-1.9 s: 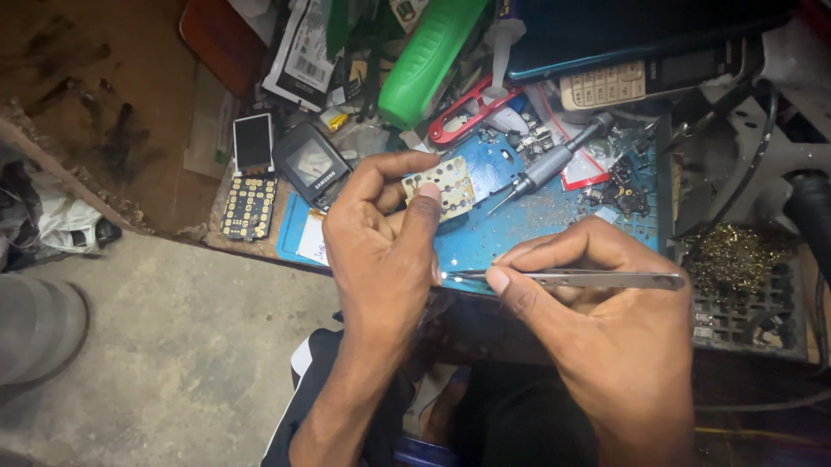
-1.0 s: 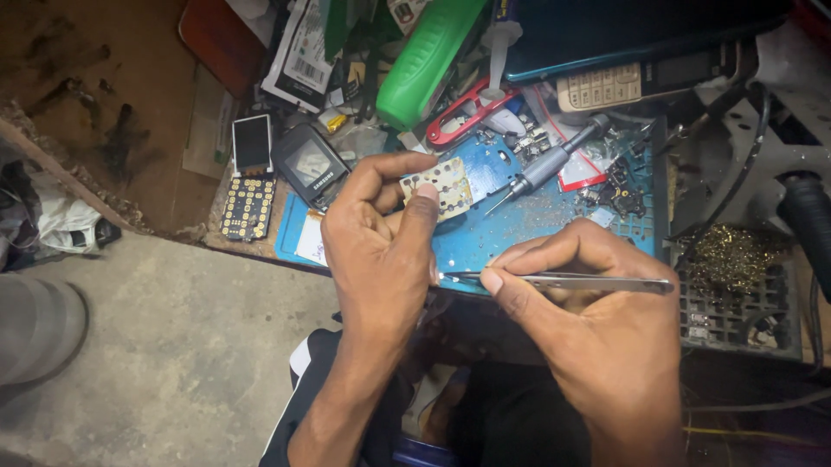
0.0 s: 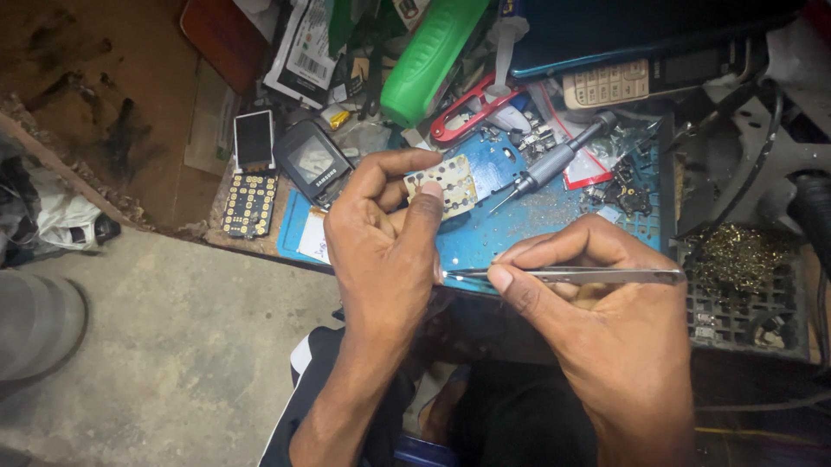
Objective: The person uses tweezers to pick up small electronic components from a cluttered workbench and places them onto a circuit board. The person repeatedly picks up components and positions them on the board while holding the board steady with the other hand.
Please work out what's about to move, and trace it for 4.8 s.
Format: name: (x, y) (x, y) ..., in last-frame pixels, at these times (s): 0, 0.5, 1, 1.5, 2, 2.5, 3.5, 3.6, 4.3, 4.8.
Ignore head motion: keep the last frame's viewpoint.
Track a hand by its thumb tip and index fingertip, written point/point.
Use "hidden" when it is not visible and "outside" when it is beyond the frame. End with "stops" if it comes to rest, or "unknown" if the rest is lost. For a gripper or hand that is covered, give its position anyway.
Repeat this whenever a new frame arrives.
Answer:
metal tweezers: (571, 275) (563, 273) (562, 272) (579, 268) (618, 245) (619, 232) (623, 246) (638, 246) (637, 255) (637, 257)
left hand: (436, 186)/(435, 159) (434, 186)/(433, 161) (434, 187)/(430, 162) (434, 187)/(431, 160) (435, 189)/(434, 161) (439, 189)/(438, 164) (420, 179)/(420, 158) (419, 178)/(418, 157) (420, 180)/(419, 157) (425, 174)/(424, 153)
right hand: (500, 275)/(517, 260) (496, 275)/(513, 263) (493, 272)/(509, 263) (509, 260)/(528, 254) (546, 214)/(576, 213) (557, 200)/(583, 202) (545, 228)/(575, 219) (554, 232)/(573, 218) (563, 259)/(564, 227) (558, 251)/(563, 236)

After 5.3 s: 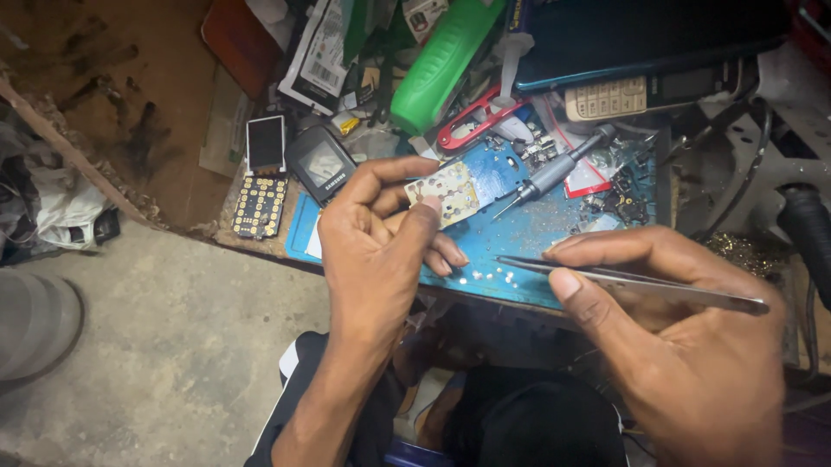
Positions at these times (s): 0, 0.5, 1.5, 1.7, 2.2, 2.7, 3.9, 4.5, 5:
metal tweezers: (634, 283) (595, 285) (579, 288) (580, 290) (586, 292) (579, 278) (566, 271) (618, 254) (623, 252)
small cream keypad board with dome contacts: (441, 196) (441, 197) (441, 199) (441, 200) (440, 201) (432, 195) (433, 195) (448, 206) (457, 214)
left hand: (433, 199)/(433, 167) (432, 202)/(431, 171) (432, 201)/(431, 172) (430, 200)/(432, 171) (431, 199)/(432, 173) (419, 195)/(416, 170) (420, 194)/(418, 170) (432, 205)/(436, 180) (441, 210)/(446, 185)
right hand: (566, 285)/(568, 260) (539, 296)/(535, 276) (524, 300)/(523, 281) (527, 301)/(526, 283) (528, 303)/(526, 286) (523, 284)/(526, 262) (511, 275)/(516, 258) (566, 237)/(575, 224) (573, 230)/(584, 222)

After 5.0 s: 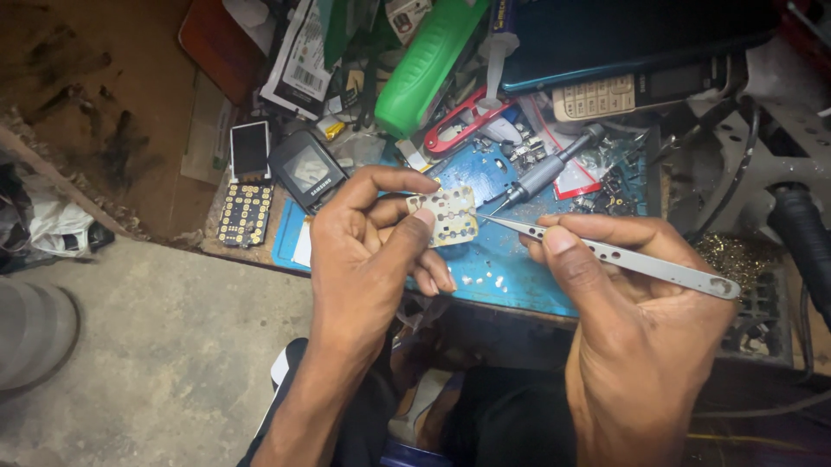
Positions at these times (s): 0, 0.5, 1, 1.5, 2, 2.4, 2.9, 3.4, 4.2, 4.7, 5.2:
metal tweezers: (610, 254) (617, 255) (616, 252) (609, 250) (611, 248) (611, 249) (621, 257) (608, 261) (615, 260) (606, 258) (571, 259)
left hand: (426, 213)/(432, 188) (428, 215)/(434, 191) (427, 215)/(432, 191) (427, 213)/(433, 189) (427, 215)/(433, 188) (426, 215)/(431, 192) (418, 206)/(418, 185) (418, 204)/(416, 183) (421, 204)/(425, 182) (430, 209)/(427, 186) (425, 203)/(417, 182)
right hand: (559, 232)/(571, 223) (564, 231)/(572, 221) (563, 227)/(567, 225) (559, 225)/(562, 227) (565, 219)/(566, 226) (567, 221)/(565, 227) (556, 239)/(575, 225) (542, 245)/(565, 225) (547, 238)/(569, 222) (544, 241)/(568, 222) (524, 229)/(545, 225)

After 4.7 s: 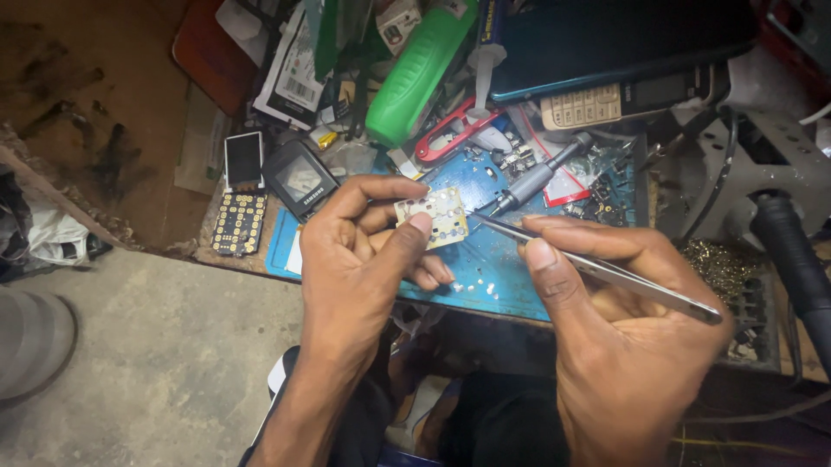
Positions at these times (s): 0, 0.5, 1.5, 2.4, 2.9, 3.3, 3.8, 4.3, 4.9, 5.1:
metal tweezers: (597, 266) (562, 267) (564, 269) (578, 257) (572, 260) (575, 234) (584, 232) (557, 240) (543, 247) (537, 247)
small cream keypad board with dome contacts: (432, 218) (423, 218) (422, 216) (421, 213) (422, 211) (425, 208) (420, 184) stops
left hand: (425, 217)/(422, 193) (420, 211)/(412, 190) (418, 211)/(412, 187) (415, 210)/(412, 183) (413, 210)/(416, 184) (420, 207)/(417, 177) (411, 174)/(412, 153) (408, 170)/(403, 154) stops
right hand: (537, 249)/(559, 229) (517, 237)/(537, 233) (517, 234)/(537, 229) (531, 220)/(548, 225) (528, 223)/(545, 220) (524, 212)/(547, 198) (538, 205)/(560, 195) (507, 209)/(528, 205) (497, 224)/(515, 215) (493, 223)/(513, 216)

